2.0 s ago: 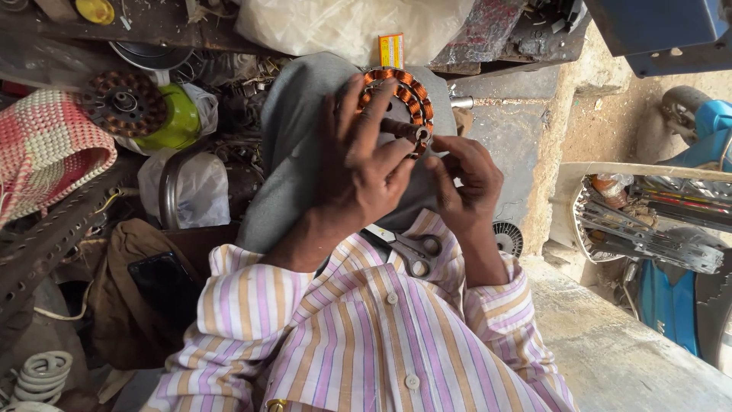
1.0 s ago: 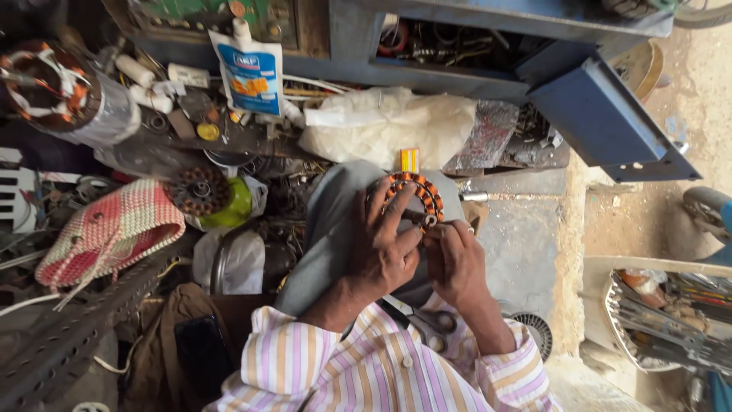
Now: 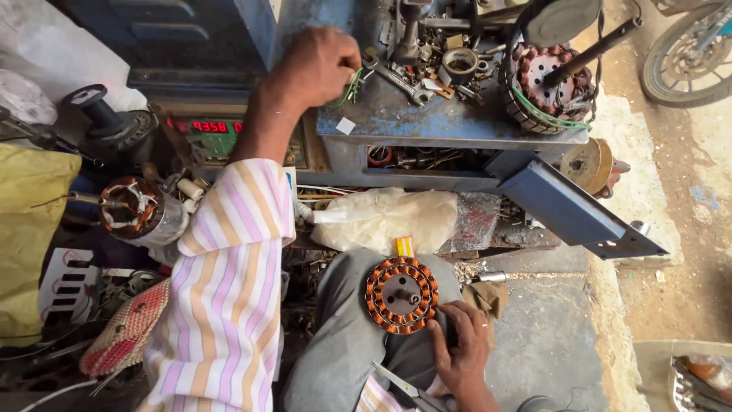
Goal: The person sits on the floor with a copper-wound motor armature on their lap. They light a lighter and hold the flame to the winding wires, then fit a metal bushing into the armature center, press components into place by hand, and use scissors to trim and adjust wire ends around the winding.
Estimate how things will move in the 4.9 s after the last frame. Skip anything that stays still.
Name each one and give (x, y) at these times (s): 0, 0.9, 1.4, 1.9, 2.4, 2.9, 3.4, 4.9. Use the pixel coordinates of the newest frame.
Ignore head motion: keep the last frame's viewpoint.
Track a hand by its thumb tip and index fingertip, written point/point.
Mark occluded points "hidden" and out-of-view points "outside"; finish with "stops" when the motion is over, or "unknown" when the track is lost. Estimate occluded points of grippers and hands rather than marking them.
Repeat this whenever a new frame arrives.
left hand: (353, 71)/(354, 67) (341, 93)/(339, 87) (390, 373)/(394, 349) (376, 277)/(368, 277) (393, 322)/(393, 312) (410, 335)/(414, 328) (421, 337)/(413, 332) (417, 336)/(412, 327)
right hand: (432, 322)/(442, 307) (449, 322)/(459, 310) (426, 392)/(430, 365) (429, 344)/(427, 329) (430, 347)/(421, 333) (433, 346)/(428, 338) (443, 328)/(443, 324) (437, 332)/(438, 324)

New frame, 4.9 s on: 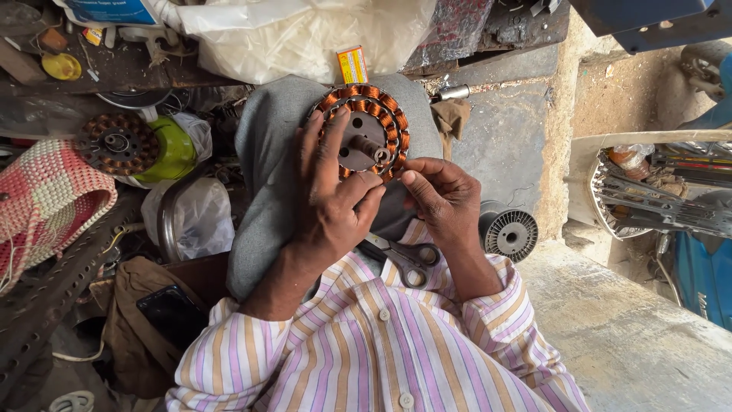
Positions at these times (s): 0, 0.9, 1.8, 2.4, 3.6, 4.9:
left hand: (386, 188)/(380, 177) (368, 179)/(365, 173) (368, 182)/(366, 174) (375, 185)/(371, 183) (374, 178)/(365, 180) (380, 184)/(367, 182)
right hand: (409, 177)/(408, 166) (387, 186)/(386, 177) (386, 187)/(392, 172) (396, 193)/(387, 184) (395, 173)/(396, 172) (414, 181)/(387, 164)

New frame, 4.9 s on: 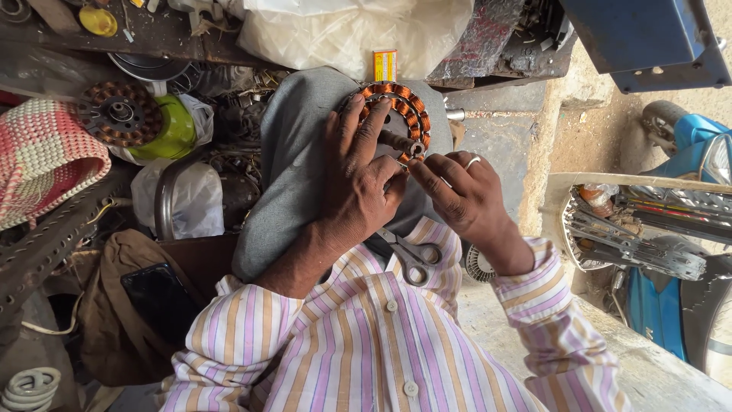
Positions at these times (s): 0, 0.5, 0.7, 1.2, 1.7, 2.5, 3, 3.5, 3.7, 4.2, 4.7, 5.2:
copper-wound motor armature: (387, 125) (386, 125) (387, 125) (388, 124) (388, 124) (385, 141) (376, 132) stops
left hand: (399, 179)/(388, 175) (396, 178)/(388, 175) (397, 176)/(384, 178) (398, 175)/(383, 176) (396, 175)/(383, 176) (389, 187)/(378, 183) outside outside outside outside outside unknown
right hand: (432, 179)/(414, 159) (421, 181)/(410, 161) (418, 169)/(421, 169) (423, 184)/(413, 167) (422, 175)/(419, 158) (417, 181)/(415, 176) (445, 164)/(448, 161) (457, 188)/(459, 183) (460, 195)/(463, 189) (462, 201)/(465, 195) (471, 204)/(474, 200) (468, 206)/(472, 202)

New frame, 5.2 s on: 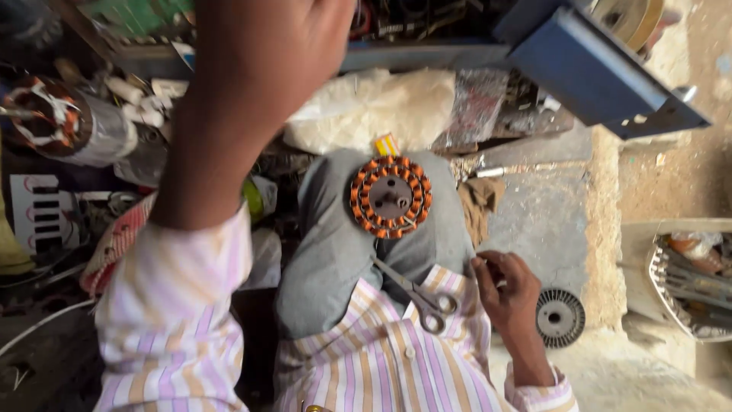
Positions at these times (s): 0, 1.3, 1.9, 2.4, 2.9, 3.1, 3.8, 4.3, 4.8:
gray-handled scissors: (414, 292) (414, 292) (414, 292) (414, 292) (414, 292) (414, 292) (414, 292) (365, 262) (351, 227)
long white insulation sleeve: (286, 78) (286, 78) (272, 78) (311, 91) (388, 34) (476, 81) (382, 109) (363, 137) (361, 169)
right hand: (476, 261)/(481, 256) (390, 286)/(378, 259) (391, 290)/(386, 265) (394, 267)/(392, 242) (403, 179)/(444, 119) (422, 116)/(493, 15) (412, 174)/(415, 150) (391, 280)/(372, 249) (344, 284)/(330, 234)

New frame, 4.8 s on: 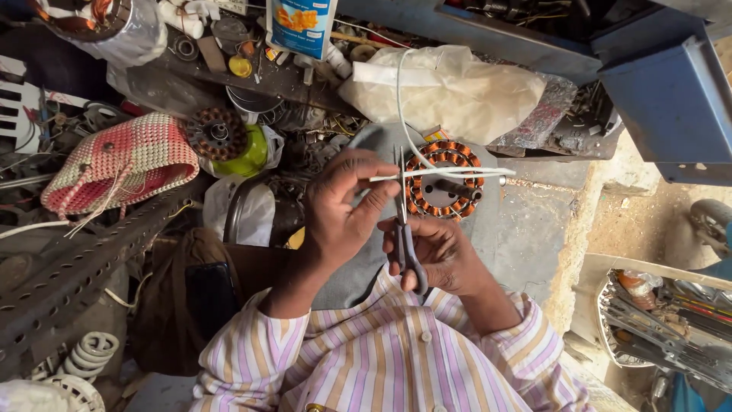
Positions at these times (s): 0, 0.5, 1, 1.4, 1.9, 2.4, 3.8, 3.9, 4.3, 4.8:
gray-handled scissors: (404, 223) (412, 223) (421, 230) (418, 232) (414, 231) (416, 242) (397, 231) (400, 236) (413, 227) (417, 230)
long white insulation sleeve: (469, 172) (475, 187) (480, 182) (477, 181) (472, 182) (460, 195) (426, 171) stops
left hand: (395, 184)/(391, 171) (398, 195)/(397, 190) (406, 212)/(402, 209) (403, 219)/(401, 215) (399, 219)/(398, 215) (384, 195)/(384, 195) (391, 205)/(386, 201) (391, 204)/(385, 200) (400, 211)/(396, 211) (401, 214)/(400, 216)
right hand: (405, 286)/(383, 227) (456, 284)/(388, 244) (470, 287)/(397, 245) (475, 291)/(393, 241) (463, 295)/(387, 231) (466, 307)/(402, 263) (408, 293)/(379, 244) (411, 295)/(379, 244) (447, 290)/(386, 241) (444, 288)/(390, 243)

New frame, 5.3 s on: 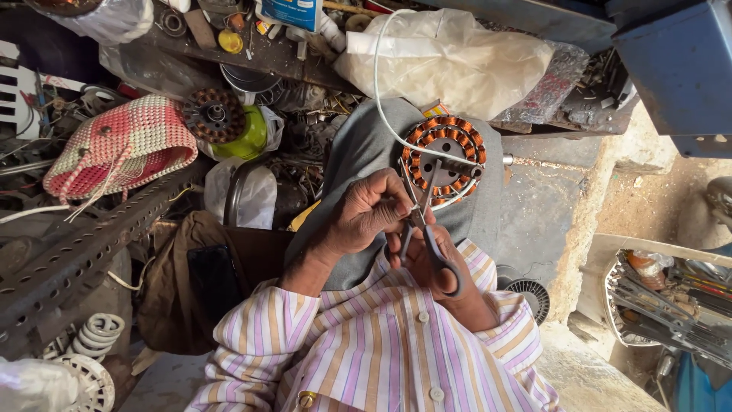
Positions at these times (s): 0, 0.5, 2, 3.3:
left hand: (404, 205)/(401, 208) (404, 209)/(399, 213) (400, 188)/(399, 184) (409, 202)/(406, 204)
right hand: (455, 279)/(400, 234) (418, 250)/(391, 233) (416, 277)/(385, 239) (409, 278)/(387, 239)

